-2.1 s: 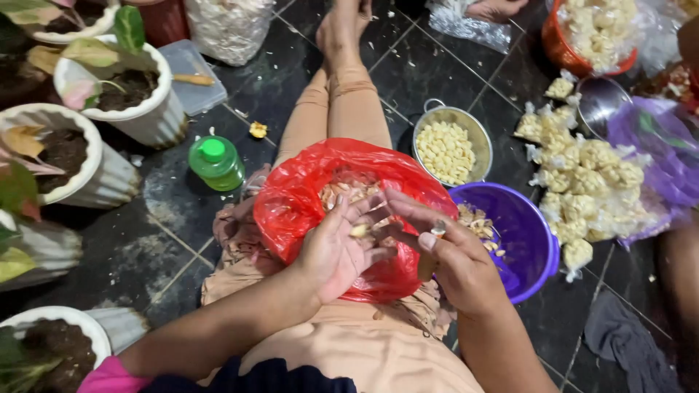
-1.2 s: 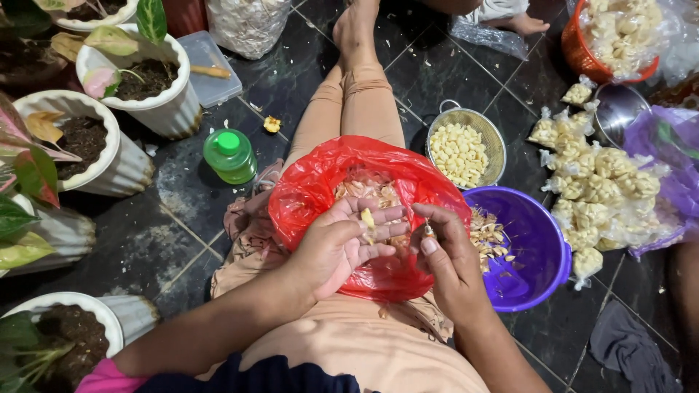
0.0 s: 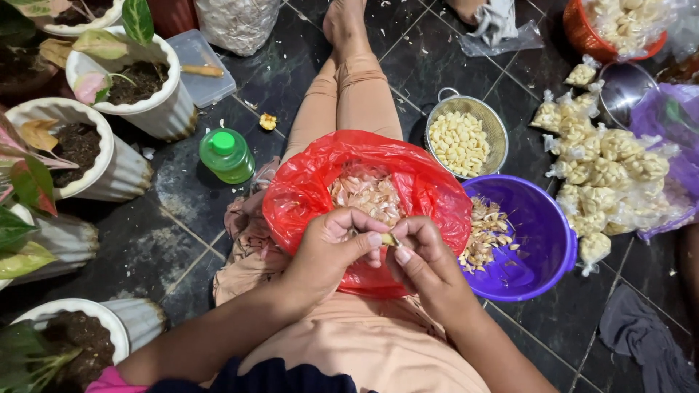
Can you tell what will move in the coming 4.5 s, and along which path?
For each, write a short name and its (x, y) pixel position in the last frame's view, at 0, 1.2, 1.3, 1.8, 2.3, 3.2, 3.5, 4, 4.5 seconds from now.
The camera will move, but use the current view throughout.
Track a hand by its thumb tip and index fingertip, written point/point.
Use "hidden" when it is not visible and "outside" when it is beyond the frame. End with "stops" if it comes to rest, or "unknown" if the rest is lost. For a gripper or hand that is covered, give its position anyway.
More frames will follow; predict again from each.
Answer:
small wooden-handled knife: (396, 247) (393, 242) (395, 240) (404, 246) (401, 257) (394, 247) (432, 235) (401, 247) (400, 240)
right hand: (399, 252)/(394, 240) (396, 246)/(392, 235) (399, 243)/(397, 232) (406, 250)/(397, 228) (405, 250)/(397, 239) (401, 253)/(399, 244) (440, 236)/(434, 227) (406, 255)/(398, 228) (406, 243)/(400, 233)

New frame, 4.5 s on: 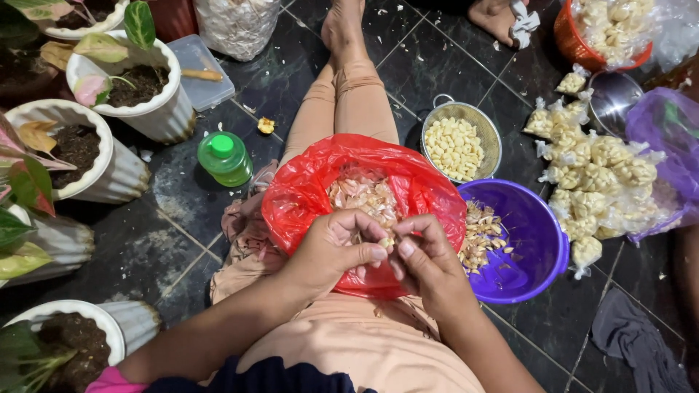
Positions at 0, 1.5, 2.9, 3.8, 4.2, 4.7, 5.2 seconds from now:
left hand: (385, 252)/(381, 238) (380, 286)/(394, 248) (384, 290)/(392, 255) (376, 285)/(386, 251) (382, 291)/(390, 255) (358, 282)/(385, 253) (359, 197)/(387, 191)
right hand: (403, 245)/(398, 236) (509, 230)/(515, 221) (506, 248)/(511, 226) (462, 250)/(463, 242) (454, 250)/(452, 246) (485, 226)/(481, 219) (496, 217)/(495, 203)

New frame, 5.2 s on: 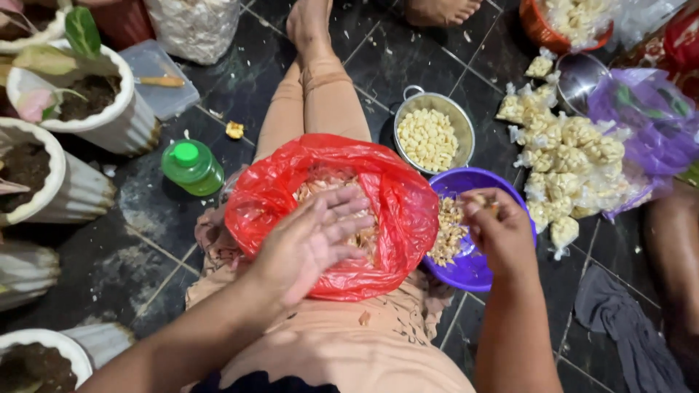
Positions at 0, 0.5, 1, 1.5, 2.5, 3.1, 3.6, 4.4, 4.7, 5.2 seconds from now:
small wooden-handled knife: hidden (435, 218) (364, 237) (361, 226) (340, 239) (347, 229) hidden hidden hidden (399, 247)
garlic clove: hidden (337, 235) (332, 236) (335, 221) (333, 227) (338, 227) (348, 225) (371, 232) (377, 236) (389, 240)
garlic clove: hidden (323, 230) (323, 234) (303, 224) (294, 230) (295, 231) (309, 227) (339, 234) (345, 235) (352, 236)
left hand: (322, 197)/(354, 189) (320, 211)/(341, 185) (321, 230)/(334, 181) (331, 223)/(328, 208) (330, 227)/(323, 221) (333, 228)/(327, 223) (343, 226)/(334, 219) (369, 243)/(361, 223) (374, 239)/(373, 228) (386, 243)/(380, 234)
right hand: (469, 206)/(467, 192) (406, 205)/(404, 183) (340, 240)/(332, 225) (357, 236)/(349, 196) (344, 246)/(339, 228) (353, 231)/(350, 224) (362, 243)/(361, 230) (390, 243)/(385, 238) (423, 233)/(415, 216) (407, 253)/(396, 237)

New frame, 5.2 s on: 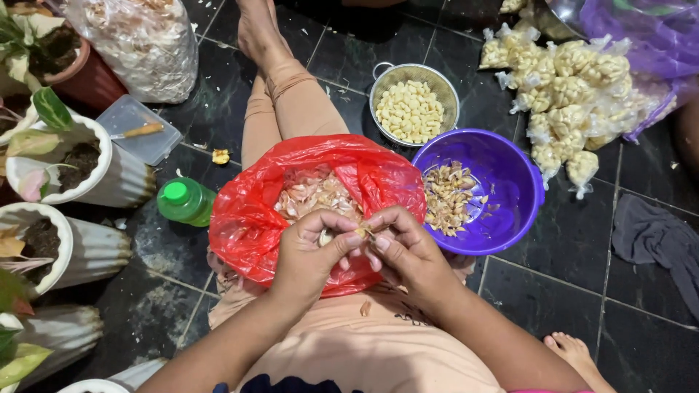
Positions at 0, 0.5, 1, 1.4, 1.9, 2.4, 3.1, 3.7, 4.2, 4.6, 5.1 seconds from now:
small wooden-handled knife: (372, 236) (380, 249) (378, 236) (384, 245) (374, 228) (370, 230) (357, 227) (363, 227) (366, 220) (382, 200) hidden
garlic clove: (362, 231) (367, 234) (368, 227) (372, 229) (366, 222) (352, 220) (348, 225) (352, 222) (357, 216) stops
left hand: (358, 236)/(352, 227) (363, 240)/(357, 230) (361, 227)/(360, 222) (372, 229)/(365, 224) (371, 232)/(362, 213) (351, 225)/(350, 214) (351, 228)/(343, 220) (352, 223)/(346, 218) (351, 215)/(350, 206) (347, 218)/(348, 206) (354, 221)/(350, 211)
right hand: (381, 240)/(368, 227) (381, 235)/(374, 229) (386, 238)/(376, 223) (385, 229)/(376, 223) (383, 228)/(376, 220) (376, 227)/(360, 194) (366, 227)/(355, 221) (369, 228)/(359, 217) (371, 220)/(365, 212) (390, 200)/(375, 186) (371, 226)/(359, 208)

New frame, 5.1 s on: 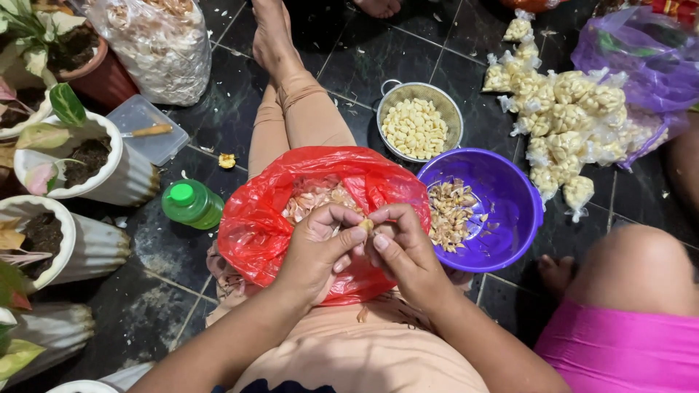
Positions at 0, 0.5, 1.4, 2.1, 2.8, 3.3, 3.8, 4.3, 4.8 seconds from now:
small wooden-handled knife: hidden hidden hidden hidden hidden (385, 250) (399, 218) (391, 230) (429, 169)
left hand: (364, 231)/(361, 221) (357, 224)/(361, 205) (367, 229)/(365, 223) (373, 227)/(369, 216) (375, 240)/(366, 232) (368, 229)/(371, 218) (368, 235)/(369, 218) (378, 246)/(372, 218) (270, 189)/(331, 176)
right hand: (382, 237)/(371, 219) (385, 231)/(373, 215) (386, 242)/(377, 230) (389, 230)/(383, 224) (381, 245)/(371, 233) (387, 233)/(380, 226) (409, 215)/(404, 205) (377, 232)/(372, 239) (412, 167)/(416, 151)

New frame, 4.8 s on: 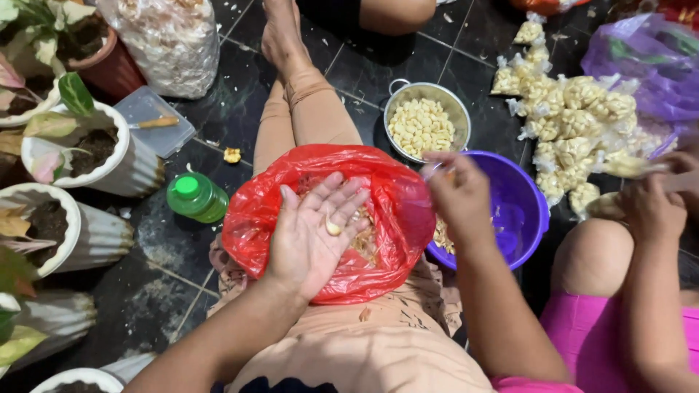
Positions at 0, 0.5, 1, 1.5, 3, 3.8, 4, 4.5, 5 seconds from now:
small wooden-handled knife: (439, 170) (391, 230) (399, 234) (382, 231) (388, 238) (385, 235) (399, 226) hidden hidden
garlic clove: (333, 226) (356, 223) (367, 214) (372, 219) (383, 229) (381, 226) (376, 224) (378, 223) (370, 219)
left hand: (279, 186)/(340, 175) (299, 193)/(359, 170) (369, 214)/(361, 196) (372, 222)/(366, 208) (381, 232)/(374, 228) (376, 225)/(373, 213) (369, 222)/(370, 214) (374, 219)/(372, 212) (363, 215)/(367, 207)
right hand: (422, 168)/(427, 152) (361, 228)/(358, 222) (404, 221)/(377, 208) (390, 235)/(380, 216) (395, 228)/(385, 222) (394, 228)/(384, 225) (411, 218)/(400, 211) (389, 234)/(380, 221) (391, 238)/(383, 216)

